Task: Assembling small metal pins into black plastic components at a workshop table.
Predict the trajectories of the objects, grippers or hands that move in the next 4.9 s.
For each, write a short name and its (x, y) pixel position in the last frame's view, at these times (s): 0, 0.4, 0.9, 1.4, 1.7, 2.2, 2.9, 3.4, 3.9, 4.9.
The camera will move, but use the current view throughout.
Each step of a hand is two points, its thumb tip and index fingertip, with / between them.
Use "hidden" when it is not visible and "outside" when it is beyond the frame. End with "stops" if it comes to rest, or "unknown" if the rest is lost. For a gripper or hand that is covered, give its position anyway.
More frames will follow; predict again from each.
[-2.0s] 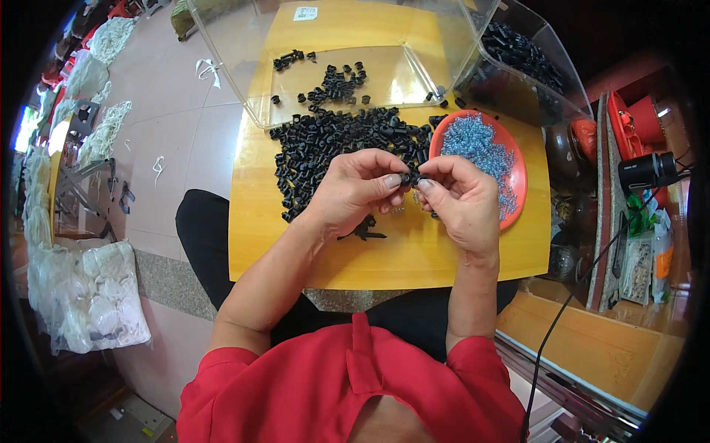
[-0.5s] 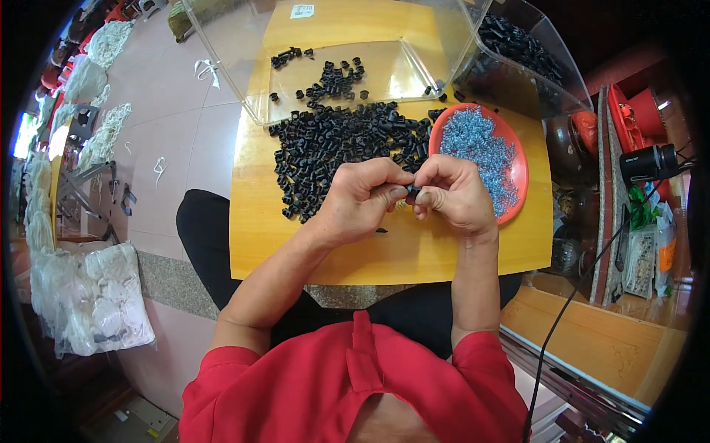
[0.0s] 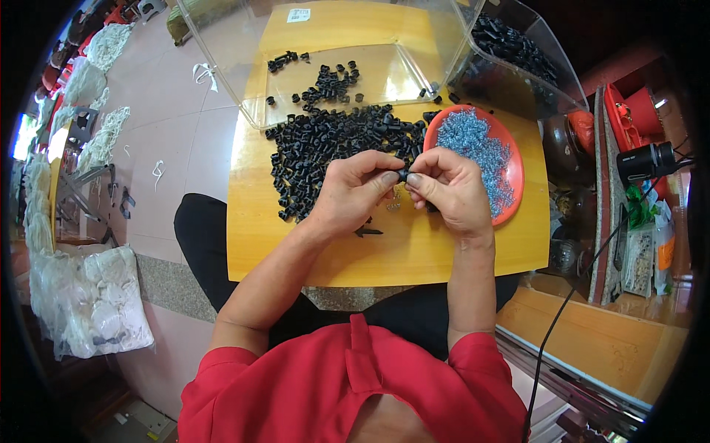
left hand: (396, 176)/(400, 168) (393, 173)/(396, 165) (397, 181)/(400, 176) (397, 175)/(400, 171) (397, 183)/(400, 179) (393, 170)/(397, 163) (394, 169)/(399, 164) (398, 175)/(401, 171) (396, 185)/(400, 183) (394, 172)/(398, 168)
right hand: (410, 178)/(413, 172) (409, 177)/(409, 169) (415, 185)/(412, 187) (411, 180)/(411, 181) (414, 191)/(411, 184) (410, 175)/(415, 168) (419, 172)/(417, 165) (412, 182)/(414, 176) (408, 196)/(415, 193) (410, 176)/(412, 172)

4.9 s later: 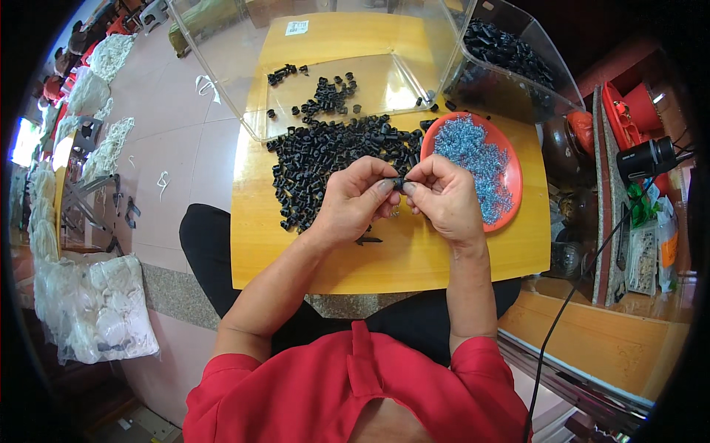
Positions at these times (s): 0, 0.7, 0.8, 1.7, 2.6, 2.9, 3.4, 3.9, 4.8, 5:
black plastic clip assembly: (399, 184) (402, 195) (403, 195) (410, 157) hidden hidden hidden hidden hidden hidden
left hand: (392, 181)/(395, 177) (395, 192)/(397, 190) (395, 193)/(397, 190) (399, 157)/(403, 152) (365, 132)/(363, 127) (366, 149)/(369, 134) (372, 142)/(374, 134) (353, 152)/(358, 141) (354, 151)/(354, 146) (353, 151)/(353, 147)
right hand: (407, 185)/(409, 181) (407, 198)/(408, 188) (408, 197)/(408, 187) (426, 170)/(427, 177) (412, 192)/(409, 186) (391, 206)/(386, 200) (392, 198)/(386, 192) (399, 184)/(397, 178) (423, 194)/(425, 184) (417, 210)/(417, 207)

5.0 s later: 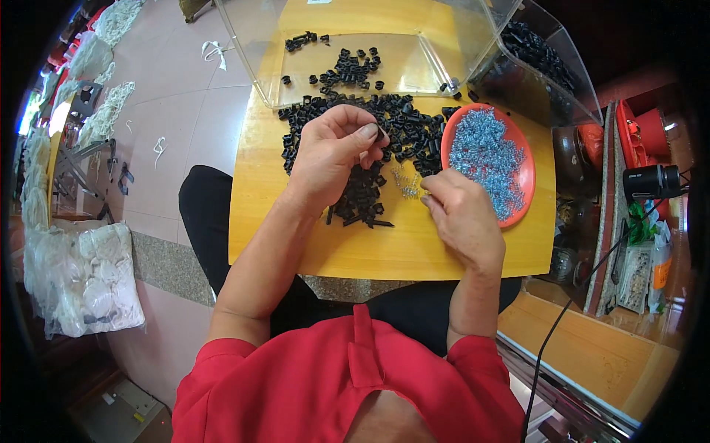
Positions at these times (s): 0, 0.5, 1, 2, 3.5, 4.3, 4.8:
black plastic clip piece: (379, 132) (383, 136) (398, 151) (407, 158) hidden (330, 181) (392, 196)
small metal spring pin: hidden hidden (418, 165) (409, 158) hidden (332, 188) (394, 199)
black plastic clip piece: hidden hidden hidden hidden hidden (414, 184) (421, 212)
left hand: (375, 127)/(376, 124) (378, 129)/(379, 124) (393, 146)/(398, 139) (404, 160)/(408, 150) unknown
right hand: (433, 197)/(433, 194) (421, 182)/(418, 179) (429, 173)/(429, 165) (428, 176)/(434, 152) (412, 149)/(409, 136) (418, 186)/(413, 177) (423, 219)/(422, 200)

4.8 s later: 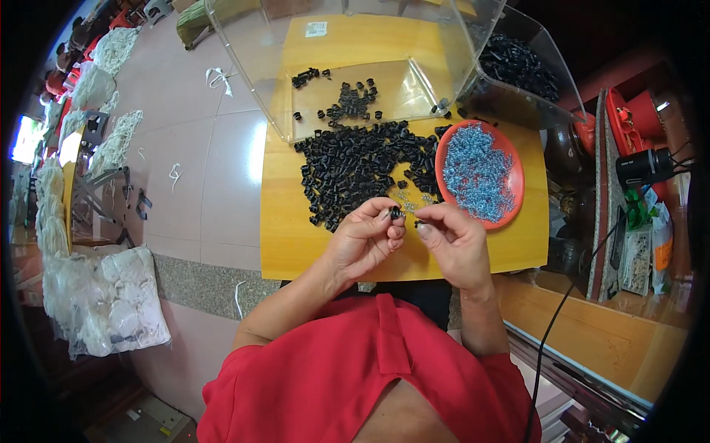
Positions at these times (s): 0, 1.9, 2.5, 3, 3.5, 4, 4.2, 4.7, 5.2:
black plastic clip piece: (395, 213) (388, 227) (387, 223) (386, 229) (384, 235) (384, 224) hidden hidden hidden
black plastic clip piece: (419, 224) (394, 226) (393, 223) (391, 228) (390, 235) (389, 224) hidden hidden hidden
left hand: (383, 214)/(394, 203) (381, 225)/(387, 220) (382, 224)/(387, 218) (380, 229)/(384, 223) (379, 238)/(381, 235) (376, 235)/(378, 214) (366, 245)/(369, 225) (373, 259)/(374, 247) (379, 259)/(379, 246)
right hand: (421, 229)/(419, 214) (401, 229)/(401, 219) (399, 226)/(399, 218) (399, 230)/(398, 222) (389, 239)/(390, 230) (400, 225)/(401, 220) (490, 138)/(488, 133) (444, 206)/(447, 197) (416, 213)/(411, 200)

